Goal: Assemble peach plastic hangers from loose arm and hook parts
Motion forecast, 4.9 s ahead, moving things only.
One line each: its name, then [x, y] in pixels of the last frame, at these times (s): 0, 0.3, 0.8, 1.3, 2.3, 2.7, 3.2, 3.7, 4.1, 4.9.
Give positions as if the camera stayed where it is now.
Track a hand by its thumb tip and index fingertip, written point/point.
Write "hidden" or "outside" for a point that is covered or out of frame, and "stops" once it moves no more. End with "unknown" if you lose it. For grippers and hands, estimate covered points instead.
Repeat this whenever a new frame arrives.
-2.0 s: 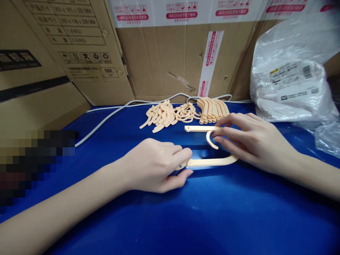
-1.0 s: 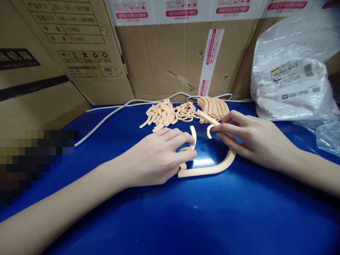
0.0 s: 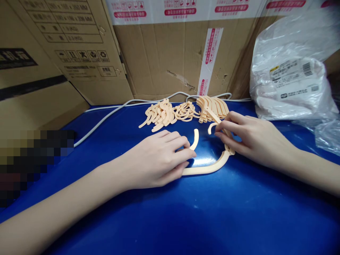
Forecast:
peach folding hanger assembly: [209, 152] [209, 153] [209, 151] [207, 152] [202, 171] [197, 172] [173, 157] [166, 159] [172, 161] [172, 161]
left hand: [186, 162]/[192, 159] [192, 175]/[191, 164] [188, 166]/[195, 166] [177, 149]/[188, 144] [179, 145]/[183, 143] [193, 155]/[189, 145] [172, 151]/[190, 147] [164, 152]/[179, 147] [173, 146]/[178, 142] [159, 132]/[150, 135]
right hand: [219, 135]/[216, 135] [217, 136]/[215, 135] [214, 139]/[214, 139] [213, 148]/[207, 146] [210, 170]/[204, 168] [209, 178]/[208, 175] [209, 163]/[197, 151] [211, 162]/[200, 154] [210, 172]/[199, 164] [211, 174]/[202, 165]

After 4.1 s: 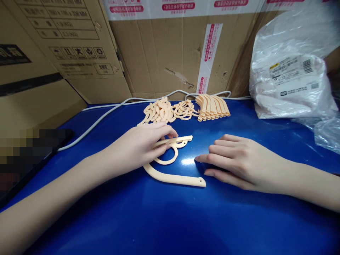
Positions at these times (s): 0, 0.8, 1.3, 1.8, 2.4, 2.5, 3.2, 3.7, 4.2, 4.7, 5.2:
peach folding hanger assembly: [170, 160] [170, 160] [170, 160] [170, 160] [170, 160] [170, 160] [170, 160] [170, 160] [176, 164] [176, 155] [176, 154]
curved peach hanger extension piece: [158, 123] [158, 124] [158, 121] [161, 116] [155, 113] [156, 113] [173, 106] [205, 159] [224, 145] [215, 150] [213, 153]
curved peach hanger extension piece: hidden hidden hidden [180, 114] [178, 118] [180, 119] [185, 122] stops
left hand: [171, 145]/[175, 141] [157, 131]/[147, 134] [150, 124]/[147, 131] [149, 122]/[146, 127] [145, 119]/[134, 117] [142, 118]/[130, 117] [169, 127]/[160, 142] [196, 195]/[171, 200] [192, 196]/[185, 179] [189, 167]/[185, 166] [191, 165]/[188, 164]
right hand: [208, 171]/[197, 163] [208, 173]/[200, 164] [209, 172]/[199, 164] [209, 169]/[198, 162] [208, 169]/[198, 162] [208, 169]/[198, 162] [210, 167]/[190, 147] [211, 173]/[190, 147] [212, 152]/[232, 150] [210, 155]/[211, 159] [209, 157]/[214, 169]

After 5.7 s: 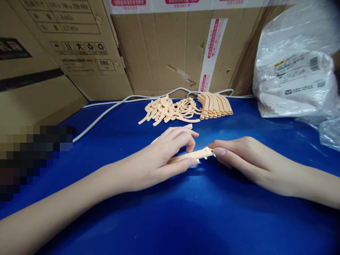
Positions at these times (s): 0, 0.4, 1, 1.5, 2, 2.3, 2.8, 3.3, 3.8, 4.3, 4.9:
curved peach hanger extension piece: [216, 150] [216, 150] [218, 156] [219, 160] [221, 159] [221, 158] [223, 156] [225, 154] [220, 156] [222, 160] [225, 165]
left hand: [195, 162]/[190, 160] [196, 161]/[190, 160] [198, 164]/[194, 162] [200, 169]/[201, 171] [203, 170]/[201, 172] [203, 171]/[201, 171] [202, 162]/[203, 163] [204, 163]/[204, 163] [204, 165]/[201, 166] [203, 166]/[199, 170] [202, 170]/[201, 172]
right hand: [213, 153]/[222, 168] [212, 155]/[217, 170] [211, 161]/[200, 163] [215, 167]/[204, 163] [218, 167]/[210, 162] [216, 169]/[214, 165] [211, 159]/[221, 170] [211, 157]/[217, 170] [211, 161]/[217, 166] [215, 165]/[219, 163] [216, 168]/[224, 168]

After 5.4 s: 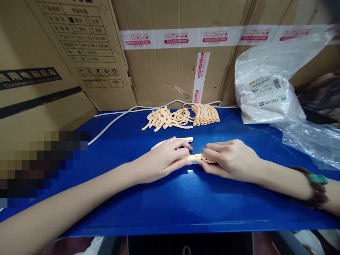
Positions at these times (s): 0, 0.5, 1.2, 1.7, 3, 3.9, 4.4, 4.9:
peach folding hanger assembly: [178, 150] [177, 161] [180, 161] [181, 161] [182, 163] [181, 152] [181, 152] [184, 159]
curved peach hanger extension piece: [208, 159] [212, 169] [209, 162] [208, 162] [196, 168] [192, 156] [191, 151] hidden
left hand: [190, 162]/[192, 165] [186, 159]/[186, 157] [181, 153]/[184, 153] [184, 160]/[190, 142] [177, 145]/[172, 142] [170, 144]/[183, 143] [168, 142]/[183, 136] [175, 167]/[192, 149]
right hand: [200, 161]/[210, 162] [202, 173]/[214, 172] [200, 187]/[208, 169] [199, 179]/[206, 167] [199, 188]/[198, 180] [206, 155]/[190, 155] [198, 153]/[193, 150] [197, 167]/[185, 154]

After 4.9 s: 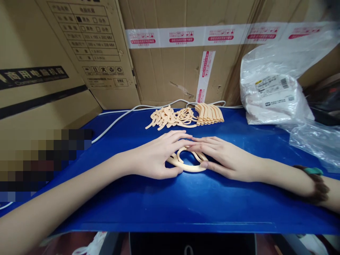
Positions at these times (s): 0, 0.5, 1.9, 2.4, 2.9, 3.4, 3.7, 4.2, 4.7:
peach folding hanger assembly: [188, 158] [158, 146] [155, 136] [152, 134] stops
curved peach hanger extension piece: [186, 125] [186, 125] [186, 125] [186, 125] [186, 125] [182, 126] [184, 133] [196, 152] [193, 145]
left hand: [178, 166]/[197, 148] [150, 155]/[155, 141] [159, 133]/[156, 124] [186, 161]/[192, 146] [187, 163]/[193, 156] [186, 163]/[192, 156] [184, 159]/[188, 156] [184, 154]/[189, 151] [184, 155]/[189, 152]
right hand: [201, 166]/[188, 153] [202, 162]/[191, 156] [201, 162]/[192, 156] [201, 160]/[193, 155] [202, 123]/[200, 122] [186, 125]/[188, 127] [191, 134]/[192, 135] [196, 139]/[199, 139] [186, 118]/[187, 119]

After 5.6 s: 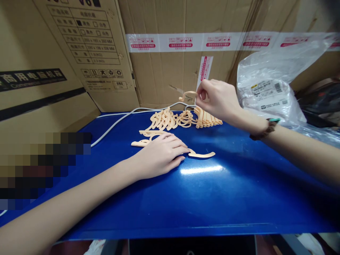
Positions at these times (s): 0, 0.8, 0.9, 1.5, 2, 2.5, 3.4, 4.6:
curved peach hanger extension piece: [198, 154] [198, 154] [198, 154] [198, 154] [198, 154] [198, 154] [198, 154] [194, 139]
peach plastic hanger hook: [191, 96] [188, 153] [185, 154] [187, 155] [187, 155] [187, 155] [186, 152] [186, 151]
pair of peach hanger arms: hidden [215, 116] [215, 116] [215, 116] [216, 116] [216, 115] [226, 101] [211, 170]
left hand: [185, 157]/[191, 154] [188, 143]/[192, 157] [189, 142]/[188, 158] [188, 144]/[188, 161] [189, 145]/[188, 161] [189, 145]/[188, 161] [187, 141]/[187, 158] [190, 140]/[185, 154]
right hand: [197, 97]/[199, 97] [199, 166]/[208, 171] [198, 164]/[204, 161] [207, 109]/[212, 107] [205, 112]/[211, 114] [209, 112]/[216, 109] [219, 99]/[220, 101] [200, 142]/[193, 132]

